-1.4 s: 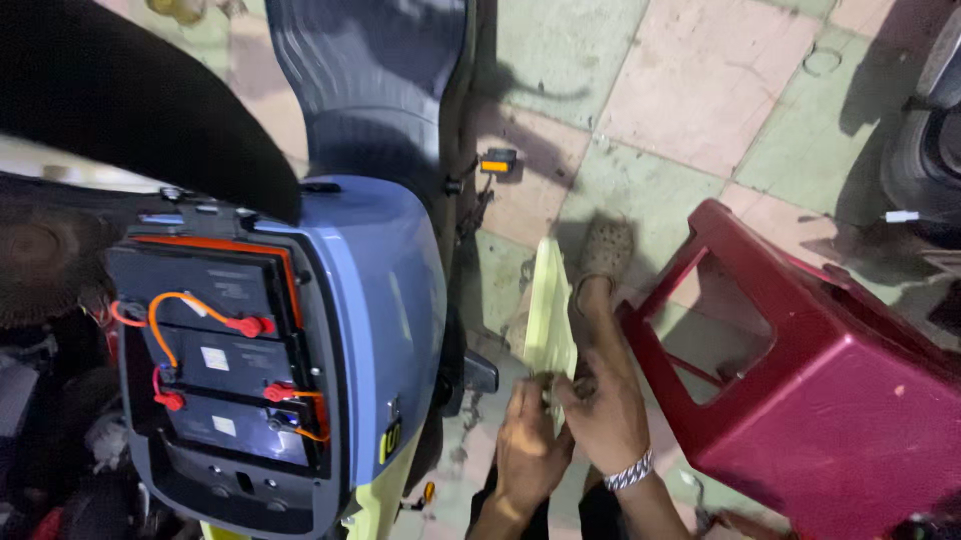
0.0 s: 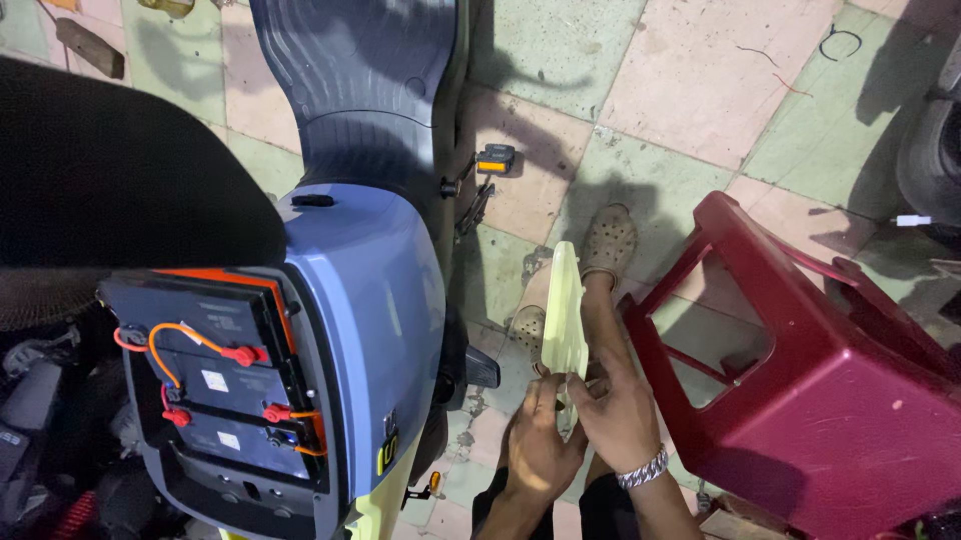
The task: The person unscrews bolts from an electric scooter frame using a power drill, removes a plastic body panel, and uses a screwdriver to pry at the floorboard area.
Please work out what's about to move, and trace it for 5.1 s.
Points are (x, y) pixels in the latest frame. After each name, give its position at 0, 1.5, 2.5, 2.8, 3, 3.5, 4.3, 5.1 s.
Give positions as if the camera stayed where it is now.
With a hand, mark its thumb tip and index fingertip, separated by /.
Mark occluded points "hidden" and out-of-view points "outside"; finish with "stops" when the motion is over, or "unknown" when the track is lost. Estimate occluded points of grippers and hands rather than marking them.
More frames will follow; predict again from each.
pale yellow plastic body panel: (565, 322) (556, 318) (494, 422) (477, 478) (498, 499) outside outside outside
left hand: (583, 419)/(560, 374) (586, 421)/(554, 372) (534, 522)/(499, 475) outside/(485, 529) outside/(504, 535) outside outside outside
right hand: (570, 377)/(596, 348) (570, 374)/(590, 346) (514, 482)/(532, 449) outside/(522, 508) outside/(531, 531) outside outside outside

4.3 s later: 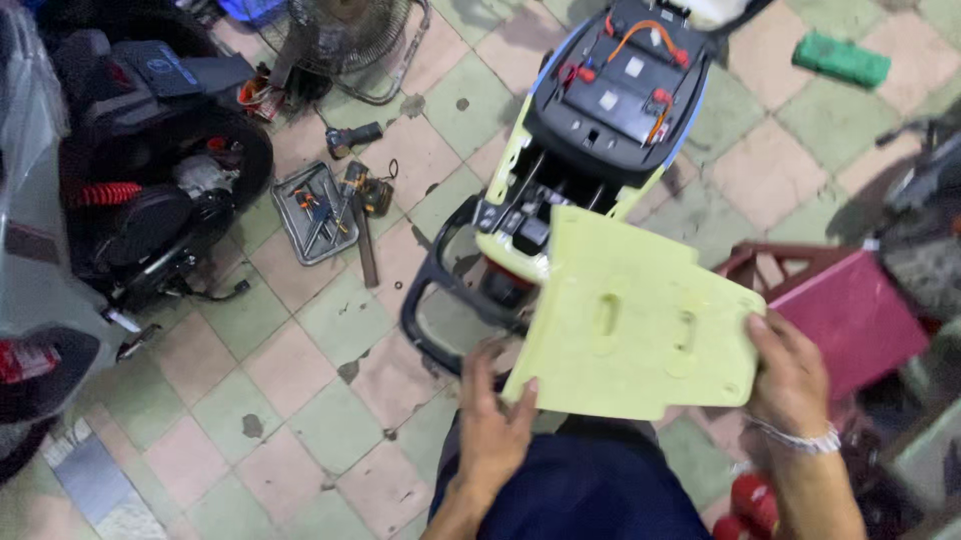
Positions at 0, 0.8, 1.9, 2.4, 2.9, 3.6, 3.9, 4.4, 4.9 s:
pale yellow plastic body panel: (631, 318) (406, 317) (544, 208) (542, 205) (542, 200) (549, 202) stops
left hand: (527, 380)/(502, 345) (334, 272)/(336, 272) (513, 165)/(501, 150) (515, 159)/(497, 167) (515, 159)/(492, 167) (515, 176)/(493, 161) (453, 164)/(443, 160) (363, 189)/(360, 171) (356, 191)/(332, 178)
right hand: (746, 324)/(729, 311) (470, 333)/(464, 333) (525, 241)/(566, 254) (522, 238)/(575, 247) (512, 235)/(575, 238) (495, 241)/(559, 219) (453, 173)/(501, 162) (356, 143)/(375, 146) (355, 139)/(365, 143)

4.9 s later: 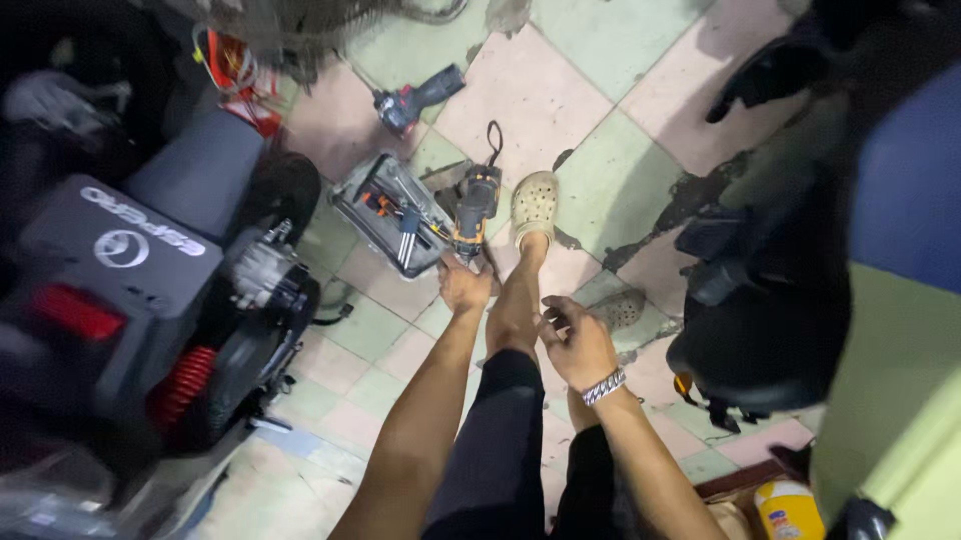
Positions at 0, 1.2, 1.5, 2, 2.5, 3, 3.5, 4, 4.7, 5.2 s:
orange and black cordless impact drill: (475, 210) (578, 270) (555, 266) (538, 278) (631, 437) outside outside outside (558, 408) (499, 479)
small metal bolts: hidden hidden hidden hidden (511, 348) (949, 467) outside outside (915, 472) (643, 520)
left hand: (489, 266)/(447, 253) (442, 245)/(432, 238) (440, 233)/(429, 226) (445, 235)/(440, 233) (506, 328)/(522, 331) outside outside outside (960, 467)/(925, 473) (658, 527)/(642, 526)
right hand: (536, 318)/(544, 301) (543, 268)/(542, 254) (511, 248)/(514, 232) (522, 281)/(525, 264) (585, 476)/(586, 446) outside outside outside outside outside

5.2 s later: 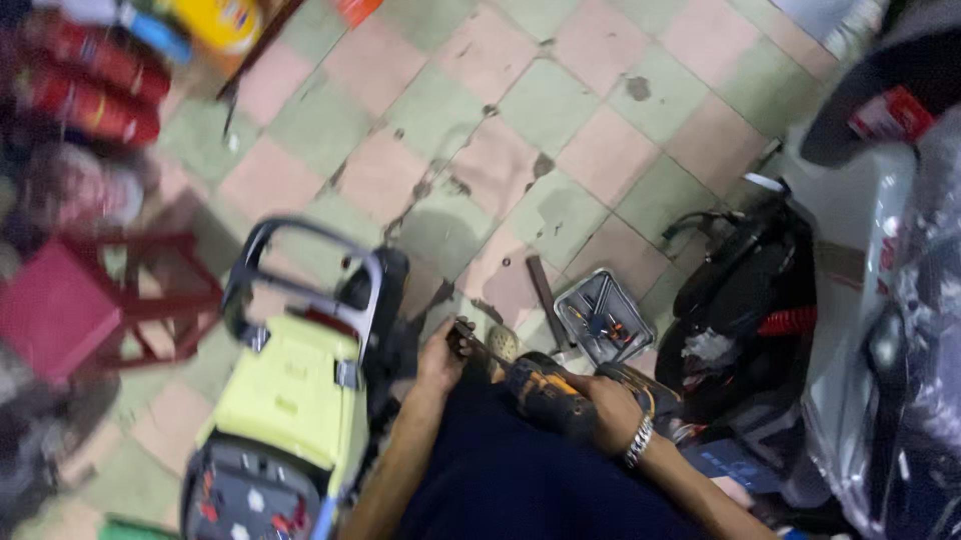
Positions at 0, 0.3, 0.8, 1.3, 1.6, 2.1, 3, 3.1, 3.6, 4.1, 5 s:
orange and black cordless impact drill: (553, 396) (611, 319) (723, 188) (709, 164) (713, 180) (716, 216) outside outside outside outside (299, 523)
small metal bolts: (463, 333) (528, 242) (648, 123) (661, 105) (666, 98) outside outside outside outside outside (269, 432)
left hand: (450, 319)/(461, 324) (524, 226)/(530, 234) (650, 111)/(653, 118) (667, 101)/(659, 99) (674, 100)/(667, 101) outside/(632, 1) (319, 535)/(331, 534) outside outside outside (260, 438)/(276, 435)
right hand: (569, 418)/(555, 375) (613, 337)/(605, 319) (704, 186)/(711, 176) (653, 125)/(657, 125) (633, 121)/(637, 123) (648, 161)/(647, 159) outside outside outside outside (317, 527)/(311, 493)

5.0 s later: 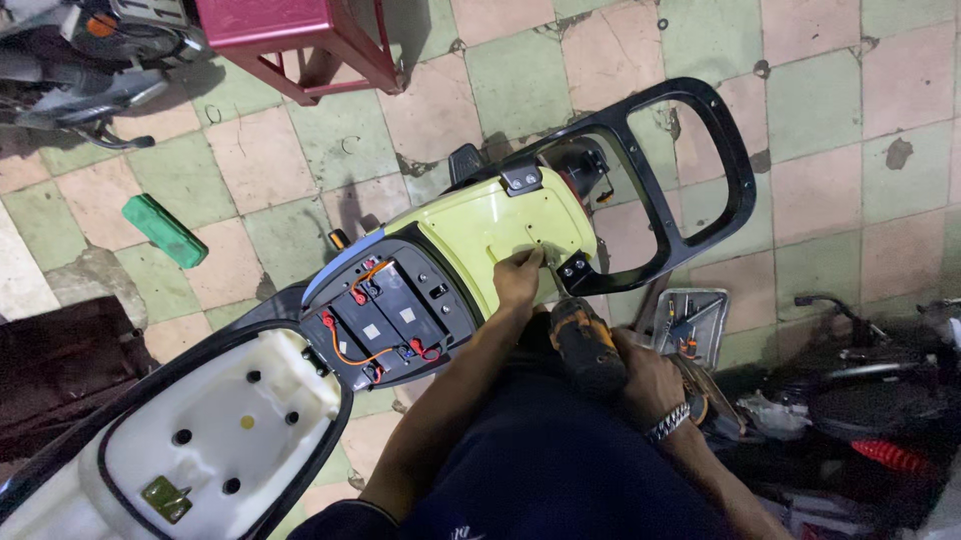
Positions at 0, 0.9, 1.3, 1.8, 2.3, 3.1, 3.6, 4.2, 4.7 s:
orange and black cordless impact drill: (589, 348) (570, 330) (556, 323) (549, 309) (555, 298) (602, 334) (573, 318) (546, 293) (550, 279)
left hand: (537, 250)/(538, 254) (535, 247)/(537, 250) (532, 247)/(535, 248) (514, 257)/(520, 258) (511, 257)/(522, 257) (515, 241)/(532, 243) (524, 237)/(534, 237) (525, 251)/(530, 247) (518, 257)/(525, 253)
right hand: (616, 363)/(610, 332) (585, 362)/(595, 316) (583, 364)/(589, 314) (562, 338)/(587, 297) (596, 329)/(601, 298) (614, 358)/(618, 315) (591, 351)/(597, 306) (570, 329)/(584, 289) (578, 295)/(594, 287)

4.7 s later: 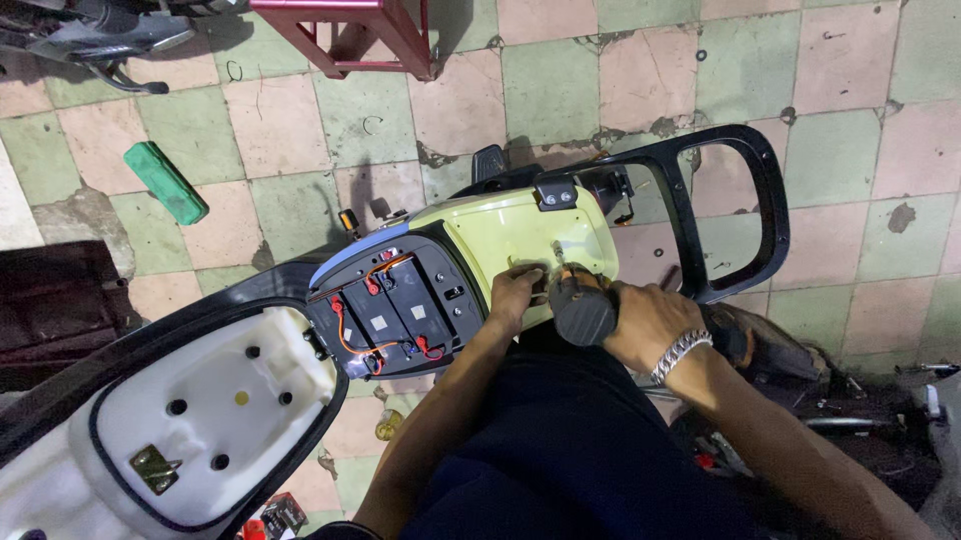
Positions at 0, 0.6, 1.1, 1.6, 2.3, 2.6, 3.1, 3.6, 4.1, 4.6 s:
orange and black cordless impact drill: (583, 306) (571, 298) (572, 333) (581, 483) (597, 501) (602, 395) (597, 338) stops
left hand: (538, 271)/(544, 267) (538, 265)/(547, 272) (527, 291)/(529, 287) (503, 360)/(513, 357) (575, 500)/(574, 481) (608, 442)/(601, 409) (608, 364)/(602, 340) (656, 360)/(664, 355) (657, 363)/(664, 348) (655, 358)/(662, 356)
right hand: (605, 325)/(620, 318) (600, 314)/(612, 301) (618, 339)/(623, 312) (586, 534)/(589, 451) (596, 502)/(595, 482) (596, 407)/(596, 388) (599, 347)/(598, 335) (642, 369)/(668, 364) (646, 373)/(664, 372) (667, 361)/(681, 364)

